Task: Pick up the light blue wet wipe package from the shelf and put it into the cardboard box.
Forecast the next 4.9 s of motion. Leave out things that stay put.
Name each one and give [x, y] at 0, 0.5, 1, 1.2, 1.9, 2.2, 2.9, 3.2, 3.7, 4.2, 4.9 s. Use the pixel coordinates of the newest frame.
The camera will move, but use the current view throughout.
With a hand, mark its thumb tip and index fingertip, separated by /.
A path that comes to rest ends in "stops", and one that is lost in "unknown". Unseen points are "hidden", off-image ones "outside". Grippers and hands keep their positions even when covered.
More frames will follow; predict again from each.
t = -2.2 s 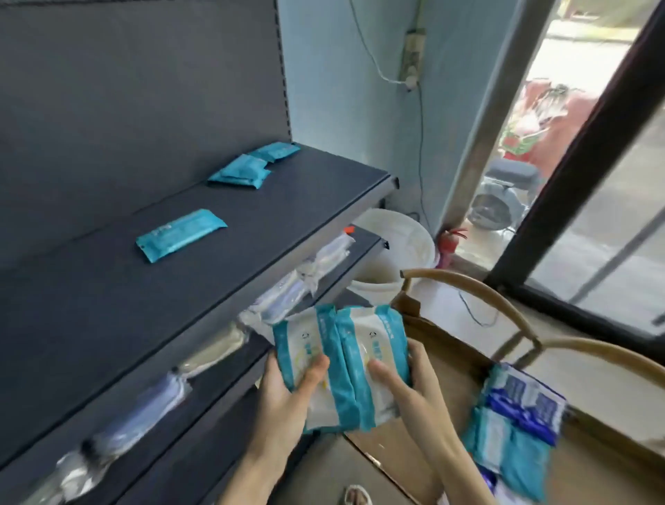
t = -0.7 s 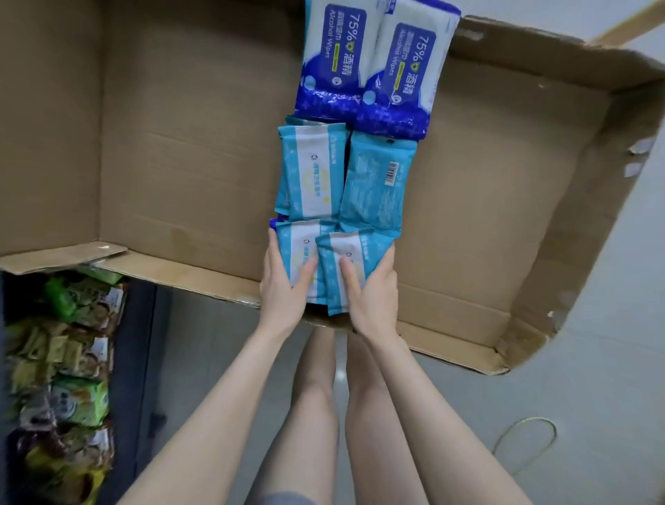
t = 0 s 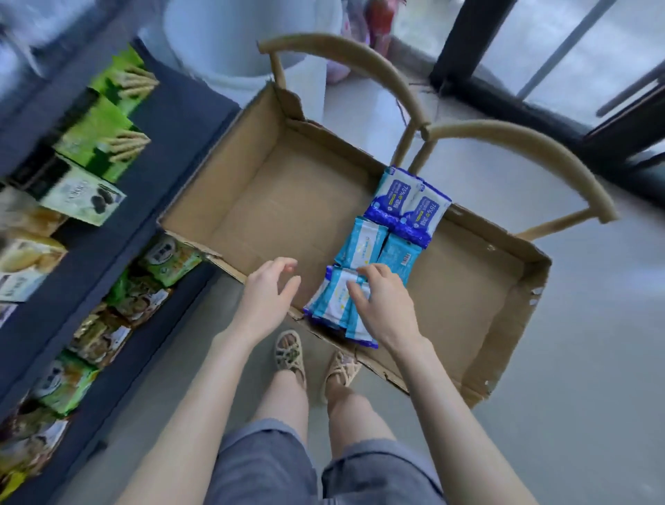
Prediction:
light blue wipe pack: outside outside outside outside outside outside outside outside outside hidden [320, 279]
bunch of light blue wipe packs: outside outside outside outside outside outside outside outside outside outside [395, 306]
left hand: [296, 274]/[297, 260] outside unknown
right hand: [351, 278]/[357, 266] outside outside outside outside outside outside outside unknown

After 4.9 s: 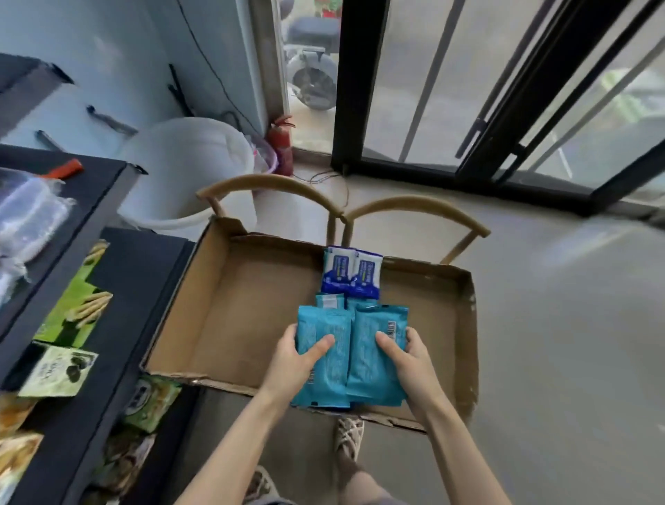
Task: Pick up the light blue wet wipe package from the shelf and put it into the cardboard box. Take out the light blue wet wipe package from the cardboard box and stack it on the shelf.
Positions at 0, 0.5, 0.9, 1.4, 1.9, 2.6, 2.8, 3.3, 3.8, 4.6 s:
light blue wipe pack: [323, 354] [343, 330] [332, 315] [331, 320] [334, 320] [246, 286] [246, 269] stops
bunch of light blue wipe packs: [376, 353] [379, 328] [363, 315] [363, 318] [362, 315] [276, 282] [270, 267] stops
left hand: [332, 334]/[323, 325] [350, 313]/[342, 312] [336, 307]/[322, 301] [336, 313]/[317, 305] [340, 311]/[330, 309] [247, 273]/[244, 273] [248, 259]/[242, 257] [245, 270]/[239, 258] [288, 279]/[292, 276] [348, 269]/[330, 263]
right hand: [375, 332]/[382, 326] [377, 317]/[382, 314] [361, 308]/[372, 302] [359, 312]/[374, 310] [358, 309]/[367, 304] [274, 272]/[279, 269] [268, 259]/[276, 254] [273, 264]/[286, 259] [322, 282]/[324, 283] [364, 270]/[378, 267]

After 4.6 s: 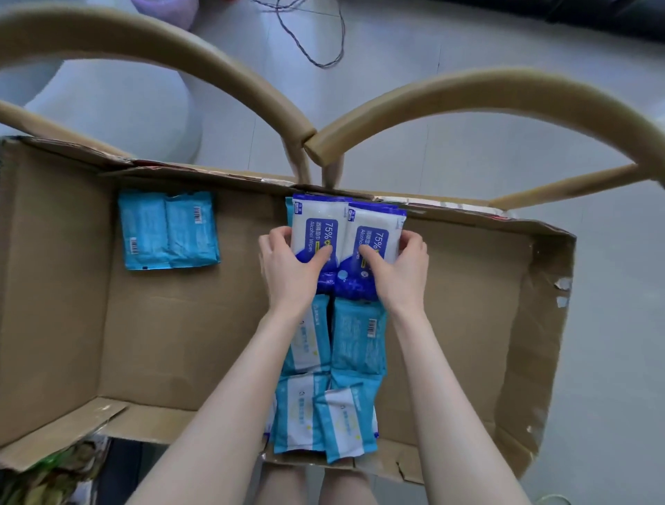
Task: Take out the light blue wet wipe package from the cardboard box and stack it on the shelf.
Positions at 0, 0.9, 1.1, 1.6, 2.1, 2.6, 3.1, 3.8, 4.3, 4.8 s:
dark blue alcohol wipe packs: [318, 239] [446, 305] [457, 285] [451, 269] stops
dark blue alcohol wipe packs: [370, 248] [490, 318] [500, 297] [497, 277] stops
light blue wipe packs with white stripe: [310, 338] [310, 338] [310, 338] [310, 338] [310, 338] [310, 338] [304, 334] [203, 349] [140, 312] [140, 304]
light blue wipe packs with barcode: [359, 336] [359, 336] [359, 336] [359, 336] [359, 336] [359, 336] [357, 334] [273, 354] [187, 315] [184, 308]
left hand: [329, 244]/[293, 228] [447, 298]/[440, 293] [459, 278]/[442, 271] [452, 271]/[428, 251] [417, 342]/[407, 325] [308, 369]/[281, 343] [316, 345]/[286, 337] [204, 349]/[195, 333] [138, 307]/[131, 302] [129, 307]/[111, 284]
right hand: [361, 245]/[391, 232] [492, 304]/[505, 297] [505, 283]/[518, 275] [505, 272]/[530, 253] [476, 334]/[475, 319] [368, 364]/[379, 344] [350, 339]/[380, 328] [274, 336]/[276, 330] [186, 303]/[204, 294] [185, 300]/[210, 287]

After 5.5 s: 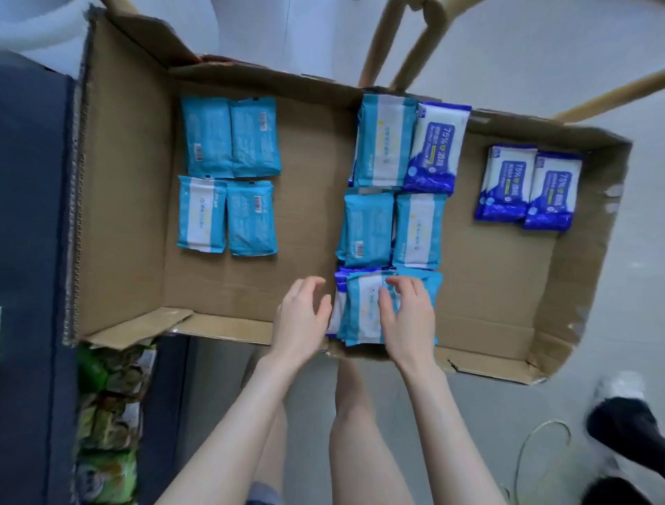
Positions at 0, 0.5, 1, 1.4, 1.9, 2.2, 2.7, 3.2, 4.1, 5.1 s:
light blue wipe packs with white stripe: [364, 307] [371, 308] [374, 315] [290, 312] [204, 287] [201, 285] [194, 287] stops
light blue wipe packs with white stripe: [424, 286] [415, 312] [427, 319] [351, 301] [243, 290] [238, 288] [242, 294] stops
light blue wipe packs with barcode: [368, 228] [368, 228] [368, 228] [368, 228] [368, 228] [368, 228] [368, 228] [368, 228] [376, 229] [230, 261]
light blue wipe packs with white stripe: [419, 230] [419, 230] [419, 230] [419, 230] [419, 230] [419, 230] [419, 230] [419, 230] [424, 232] [289, 261]
left hand: [326, 294]/[324, 281] [377, 315]/[349, 301] [376, 315]/[359, 309] [287, 308]/[288, 304] [200, 288]/[195, 277] [194, 283]/[185, 273] [220, 284]/[224, 267] [361, 273]/[357, 258] [386, 231]/[360, 223] [226, 246]/[223, 239]
right hand: [385, 288]/[386, 284] [405, 318]/[436, 296] [418, 316]/[439, 306] [348, 296]/[349, 284] [239, 291]/[257, 280] [239, 286]/[269, 265] [282, 284]/[292, 270] [413, 273]/[413, 265] [418, 233]/[439, 221] [288, 249]/[296, 237]

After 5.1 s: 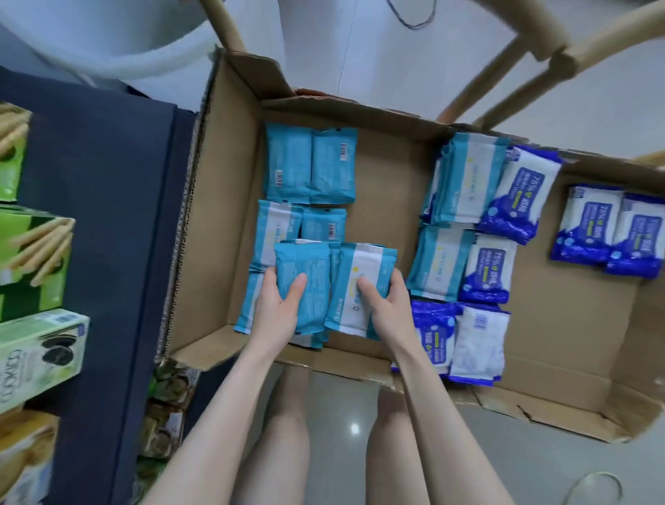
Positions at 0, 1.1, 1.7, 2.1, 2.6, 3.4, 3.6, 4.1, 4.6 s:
light blue wipe packs with barcode: [303, 284] [262, 232] stops
light blue wipe packs with white stripe: [361, 288] [307, 239] stops
dark blue alcohol wipe packs: [433, 336] [433, 336] [433, 336] [433, 336] [423, 335] [498, 332] [542, 318] [563, 295] [568, 300]
white-backed alcohol wipe packs: [479, 344] [479, 344] [479, 344] [479, 344] [469, 339] [553, 348] [595, 338] [612, 306] [609, 309]
left hand: [302, 270]/[297, 262] [264, 235]/[243, 210] [337, 299]/[338, 283] [421, 365]/[412, 345] [431, 342]/[395, 325] [505, 322]/[498, 312] [551, 310]/[538, 298] [567, 291]/[551, 284] [567, 298]/[549, 284]
right hand: [361, 277]/[367, 264] [306, 237]/[331, 222] [418, 311]/[420, 297] [490, 369]/[485, 357] [464, 342]/[487, 328] [557, 341]/[550, 326] [598, 329]/[594, 319] [619, 298]/[633, 280] [613, 312]/[629, 290]

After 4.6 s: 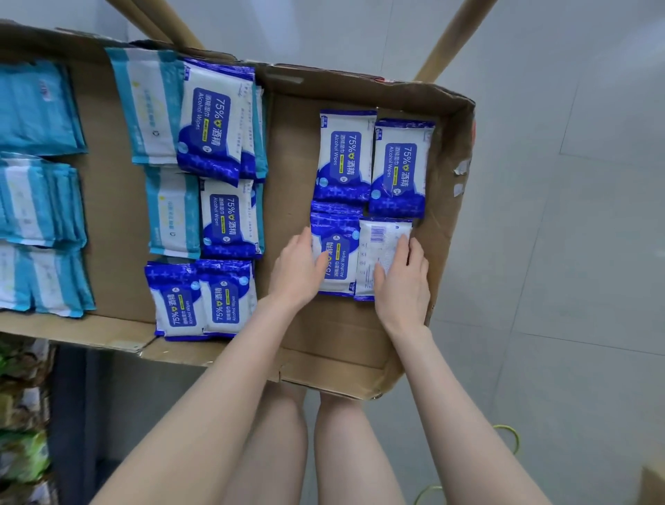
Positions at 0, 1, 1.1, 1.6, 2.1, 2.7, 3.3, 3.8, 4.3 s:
dark blue alcohol wipe packs: [176, 300] [176, 300] [176, 300] [178, 298] [154, 303] [276, 331] [321, 322] stops
dark blue alcohol wipe packs: [226, 297] [226, 297] [226, 297] [227, 295] [223, 309] [333, 341] [371, 328] [346, 340] [346, 340]
left hand: [326, 247]/[316, 233] [136, 347]/[141, 326] [138, 341]/[140, 317] [180, 305]/[158, 288] [167, 311]/[153, 295] [284, 323]/[279, 312] [315, 327]/[292, 291] [266, 323]/[263, 297] [129, 239]/[133, 225]
right hand: [379, 260]/[403, 233] [200, 334]/[211, 317] [196, 329]/[209, 314] [207, 300]/[254, 279] [212, 307]/[227, 295] [329, 333]/[346, 321] [364, 331]/[380, 298] [337, 324]/[343, 303] [196, 233]/[207, 221]

